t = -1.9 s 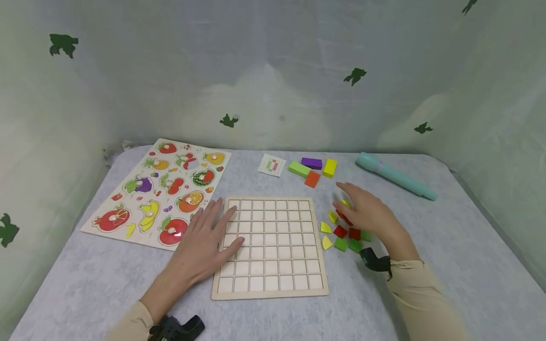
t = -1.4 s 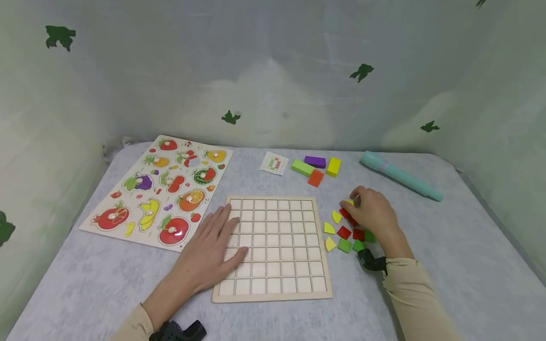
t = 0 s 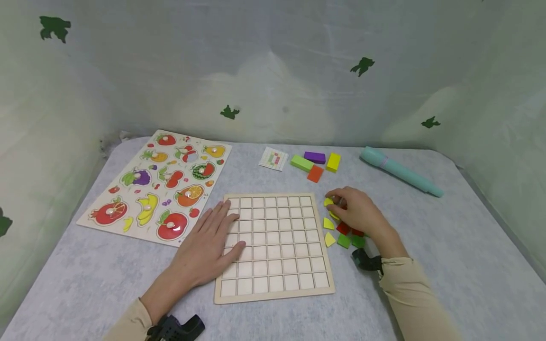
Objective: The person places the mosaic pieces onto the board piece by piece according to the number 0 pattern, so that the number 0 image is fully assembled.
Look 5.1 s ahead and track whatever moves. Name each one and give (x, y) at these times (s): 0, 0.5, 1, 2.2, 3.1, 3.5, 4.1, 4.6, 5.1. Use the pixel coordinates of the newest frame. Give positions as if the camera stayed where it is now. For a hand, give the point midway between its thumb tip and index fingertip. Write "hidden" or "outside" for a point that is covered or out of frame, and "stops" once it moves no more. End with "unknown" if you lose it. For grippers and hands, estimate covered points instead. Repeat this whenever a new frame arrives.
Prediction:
yellow quarter-circle mosaic piece: (328, 202) (325, 201) (294, 202) (259, 214) stops
right hand: (318, 203) (315, 202) (285, 204) (251, 216) (291, 213) (315, 206) (332, 212) (335, 213) (330, 210)

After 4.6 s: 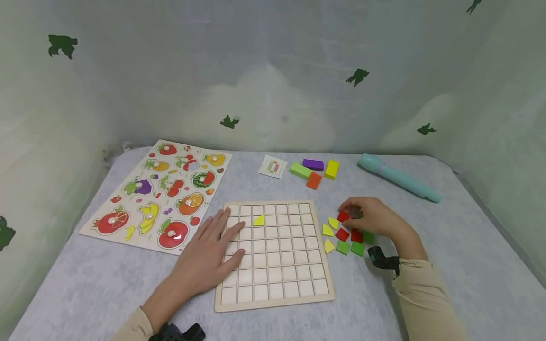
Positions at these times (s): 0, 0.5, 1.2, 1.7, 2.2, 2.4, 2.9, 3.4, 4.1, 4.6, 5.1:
red square mosaic piece: (343, 217) (339, 213) (322, 211) (301, 211) (286, 216) (280, 217) (272, 220) stops
right hand: (333, 218) (328, 216) (311, 213) (291, 215) (276, 219) (270, 219) (264, 223) (263, 224) (263, 227) (288, 216) (313, 215)

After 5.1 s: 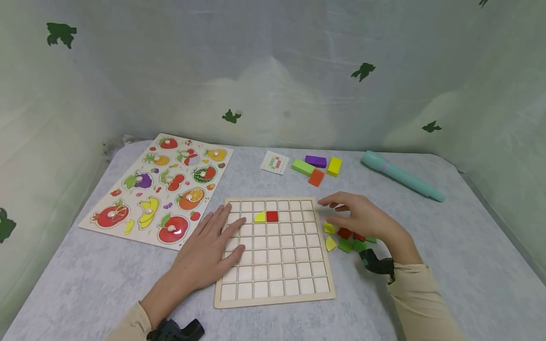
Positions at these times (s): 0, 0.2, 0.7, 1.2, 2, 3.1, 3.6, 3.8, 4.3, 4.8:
yellow quarter-circle mosaic piece: (328, 228) (328, 228) (327, 223) (326, 218) (298, 216) (283, 216) stops
right hand: (315, 213) (320, 216) (317, 224) (315, 219) (288, 218) (277, 216) (303, 213) (314, 214) (336, 215) (346, 220)

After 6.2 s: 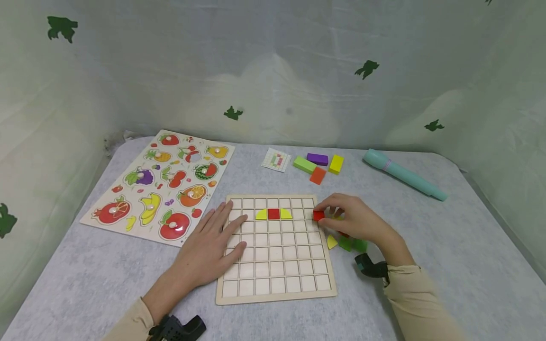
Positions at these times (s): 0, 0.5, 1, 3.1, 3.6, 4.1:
red square mosaic piece: (318, 216) (293, 225) (287, 225) stops
red square mosaic piece: hidden hidden hidden (348, 220) (337, 215) (305, 227)
right hand: (309, 218) (284, 228) (279, 230) (339, 221) (329, 218) (297, 230)

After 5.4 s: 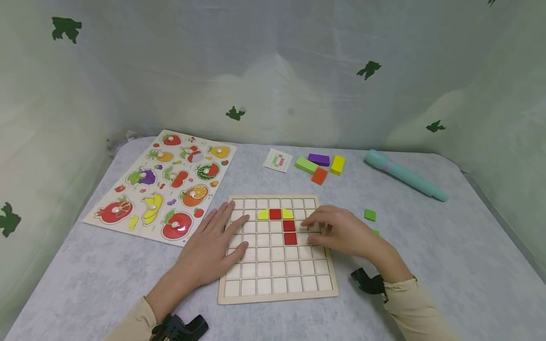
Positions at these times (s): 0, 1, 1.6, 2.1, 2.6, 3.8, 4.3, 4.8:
red square mosaic piece: hidden (361, 233) (355, 226) (332, 228) (308, 241) (292, 252) stops
right hand: (297, 234) (352, 229) (346, 228) (323, 230) (298, 242) (287, 249) (319, 225) (332, 217)

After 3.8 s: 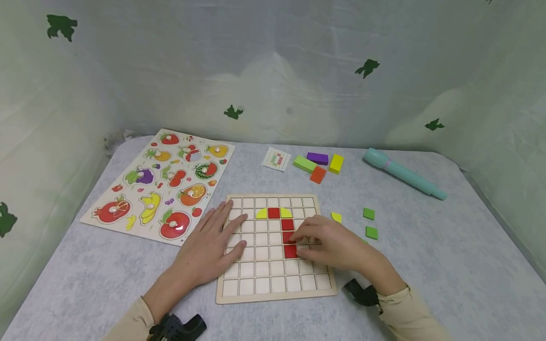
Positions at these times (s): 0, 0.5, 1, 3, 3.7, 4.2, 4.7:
yellow quarter-circle mosaic piece: (336, 217) (336, 217) (336, 215) (291, 265) stops
right hand: (286, 248) (317, 225) (331, 216) (280, 267) (292, 256) (334, 220) (356, 211)

